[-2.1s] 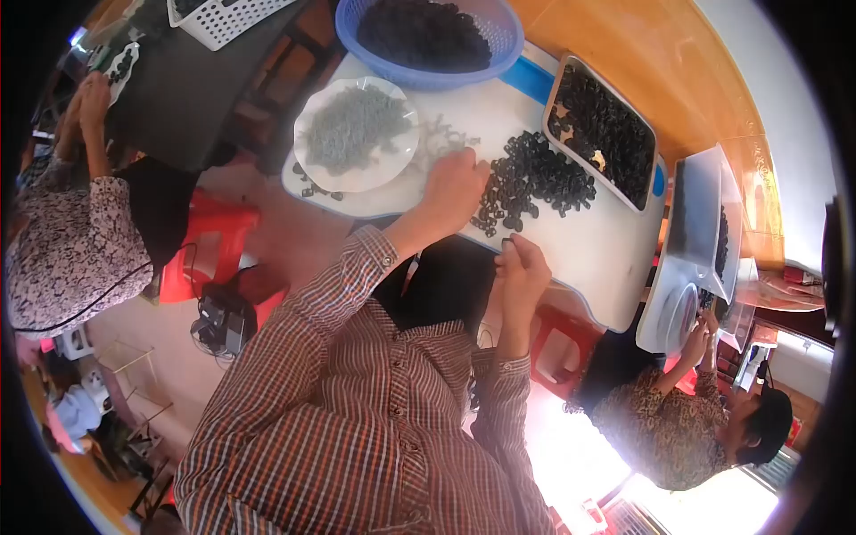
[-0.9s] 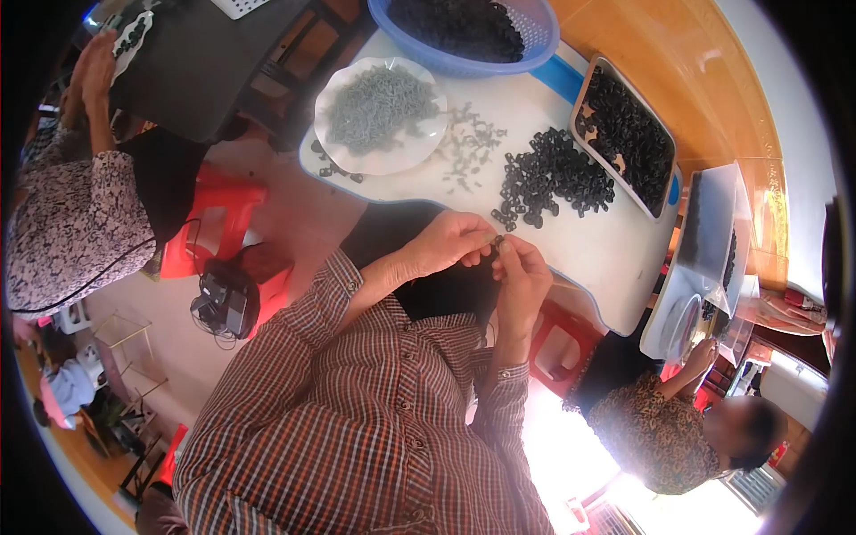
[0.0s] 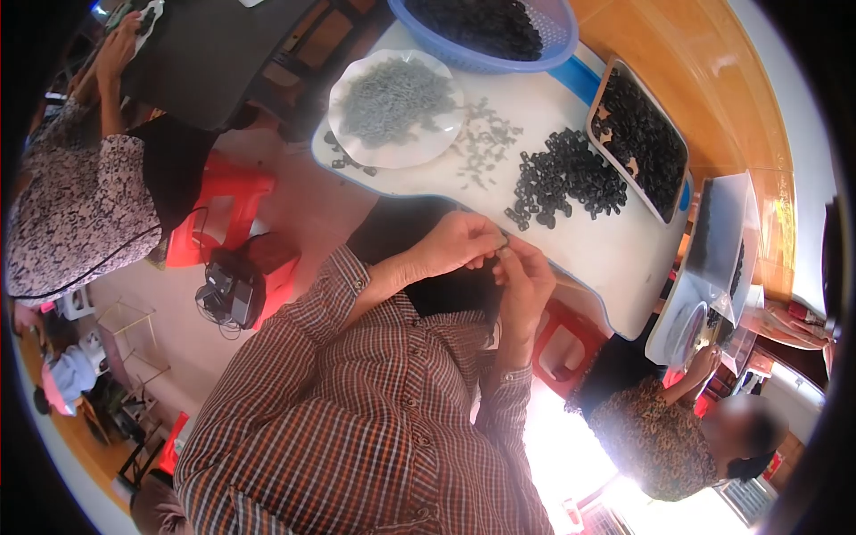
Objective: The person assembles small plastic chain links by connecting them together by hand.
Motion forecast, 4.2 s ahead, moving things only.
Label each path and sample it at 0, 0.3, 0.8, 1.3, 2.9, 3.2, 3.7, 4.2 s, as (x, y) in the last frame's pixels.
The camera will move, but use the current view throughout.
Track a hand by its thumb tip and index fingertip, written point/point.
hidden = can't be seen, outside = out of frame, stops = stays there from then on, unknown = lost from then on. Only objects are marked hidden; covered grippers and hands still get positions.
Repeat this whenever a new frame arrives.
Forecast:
black plastic link base: (504, 243) (505, 238) (506, 240) (524, 241) hidden (524, 227) (526, 223) (518, 223)
left hand: (501, 237)/(496, 245) (501, 238)/(495, 246) (500, 238)/(494, 241) (469, 216)/(467, 211) (488, 193)/(488, 187) (487, 177)/(495, 167) (506, 211)/(511, 204) (510, 225)/(512, 219)
right hand: (507, 249)/(510, 238) (505, 246)/(504, 237) (508, 244)/(504, 243) (529, 242)/(526, 241) unknown

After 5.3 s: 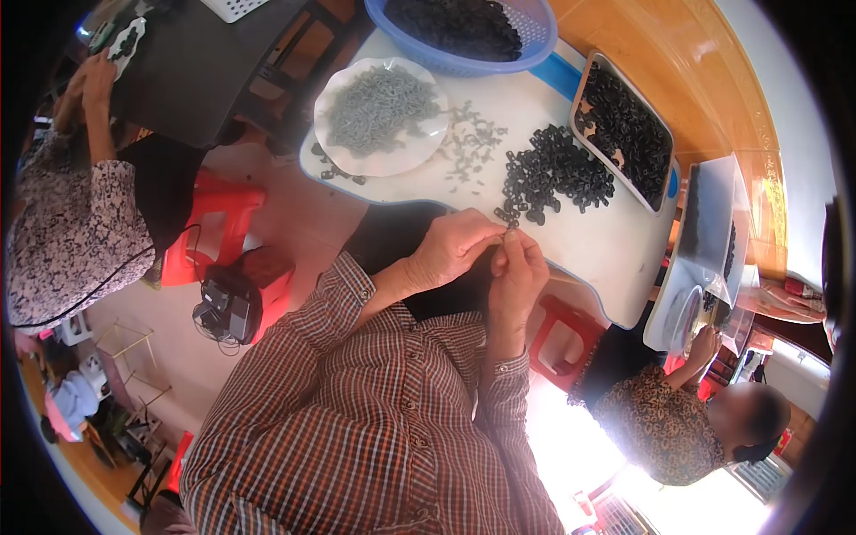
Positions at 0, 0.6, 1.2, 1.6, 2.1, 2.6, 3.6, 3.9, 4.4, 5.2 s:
black plastic link base: (511, 227) (506, 234) (500, 235) (500, 235) (499, 235) (499, 236) (491, 239) (490, 239) (493, 240) (497, 240)
left hand: (495, 240)/(502, 227) (494, 240)/(492, 233) stops
right hand: (514, 233)/(511, 231) (512, 237)/(506, 236) (504, 238)/(500, 234) (502, 239)/(501, 235) (503, 239)/(502, 235) (501, 239)/(501, 239) (501, 242)/(494, 243) stops

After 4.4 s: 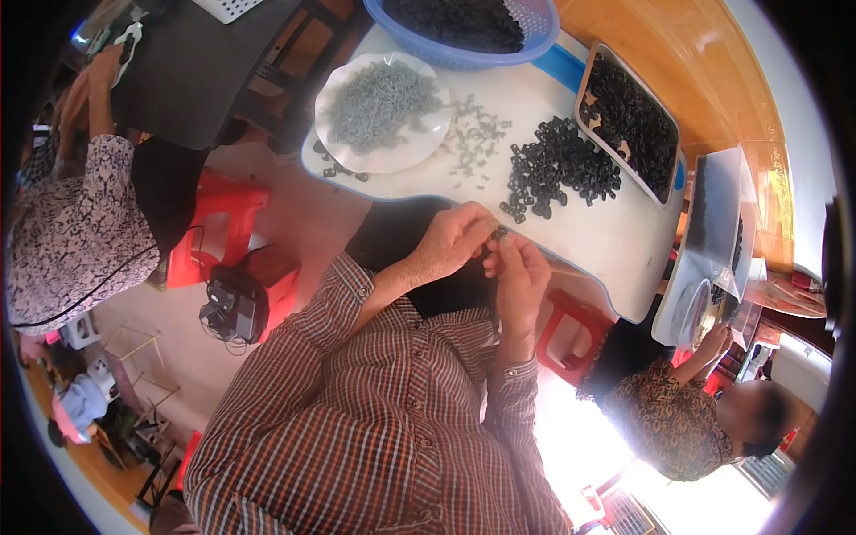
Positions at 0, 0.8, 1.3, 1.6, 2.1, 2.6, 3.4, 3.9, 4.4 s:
black plastic link base: (499, 234) (503, 235) (508, 234) (510, 236) (527, 237) (525, 233) (521, 215) (513, 226) (506, 230)
black plastic link cap: hidden hidden hidden hidden hidden hidden (492, 200) (490, 214) (489, 218)
left hand: (492, 223)/(491, 229) (495, 230)/(494, 232) (501, 225)/(498, 231) (504, 229)/(501, 232) (522, 209)/(515, 199) (518, 208)/(517, 197) (483, 202)/(496, 185) (483, 216)/(496, 200) (483, 228)/(498, 208)
right hand: (509, 236)/(499, 237) (507, 238)/(498, 243) (517, 238)/(503, 241) (517, 239)/(509, 241) (529, 239)/(522, 242) (530, 233)/(520, 233) (526, 214)/(520, 210) (520, 229)/(510, 225) (514, 231)/(503, 231)

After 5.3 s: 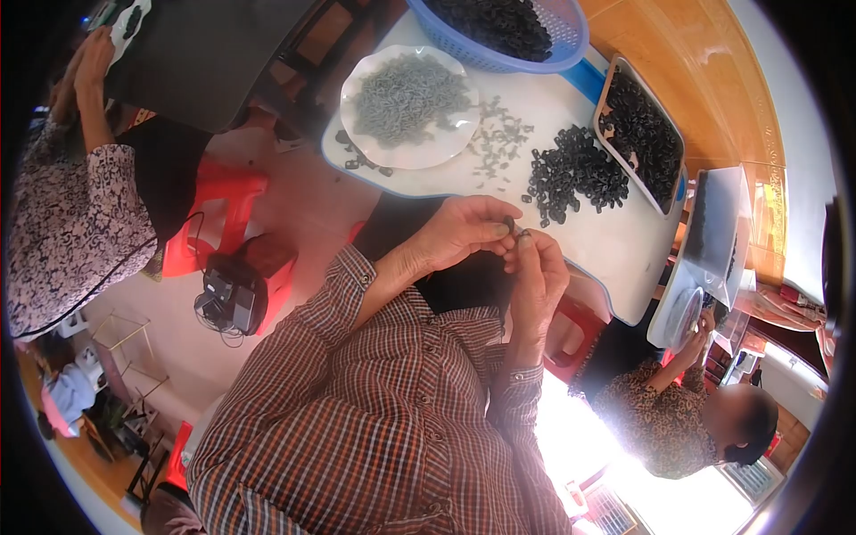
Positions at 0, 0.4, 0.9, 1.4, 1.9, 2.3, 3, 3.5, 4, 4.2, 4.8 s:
black plastic link base: (524, 234) (523, 236) (523, 239) (521, 240) (516, 244) (512, 244) stops
black plastic link cap: (510, 223) (512, 228) (517, 233) (515, 238) (512, 240) (508, 240) stops
left hand: (501, 226)/(517, 213) (505, 232)/(519, 219) (508, 239)/(522, 221) (508, 245)/(522, 228) (507, 250)/(518, 234) stops
right hand: (527, 237)/(520, 234) (525, 239)/(521, 238) (526, 242)/(522, 244) (525, 244)/(520, 247) (523, 245)/(516, 250) (518, 247)/(510, 249) (514, 248)/(505, 246) unknown

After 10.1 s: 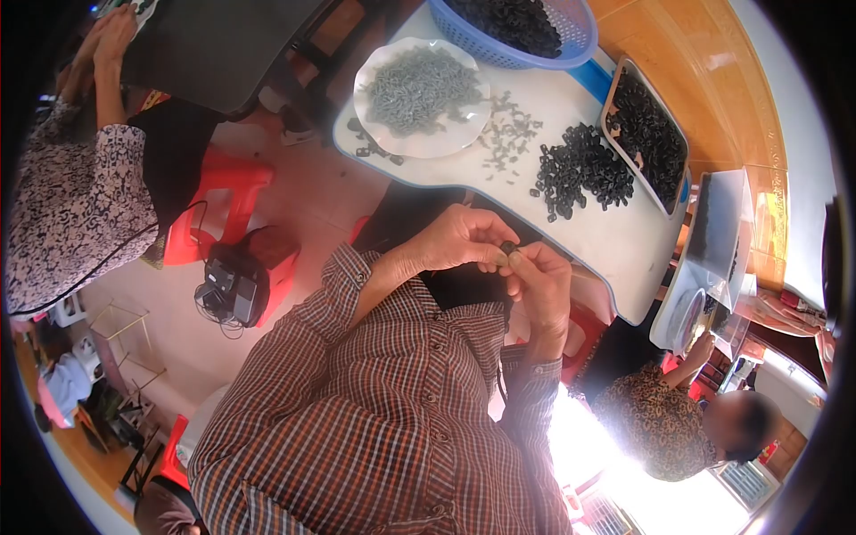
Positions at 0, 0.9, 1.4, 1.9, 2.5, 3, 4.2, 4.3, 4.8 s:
black plastic link base: (508, 247) (506, 255) (514, 245) (519, 239) (527, 244) (529, 249) (525, 237) (528, 231) hidden
black plastic link cap: (508, 246) (506, 254) (514, 245) (519, 237) (526, 242) (528, 248) (525, 237) (528, 231) hidden
left hand: (504, 255)/(513, 240) (504, 263)/(514, 253) (511, 255)/(521, 238) (517, 249)/(530, 228) (518, 253)/(532, 235) (524, 248)/(537, 236) (521, 236)/(529, 231) (524, 229)/(530, 223) (544, 37)/(537, 25)
right hand: (518, 251)/(514, 258) (510, 255)/(510, 261) (526, 249)/(516, 251) (528, 244)/(518, 246) (538, 251)/(525, 256) (541, 253)/(529, 259) (532, 242)/(520, 250) (533, 240)/(522, 249) (543, 242)/(533, 247)

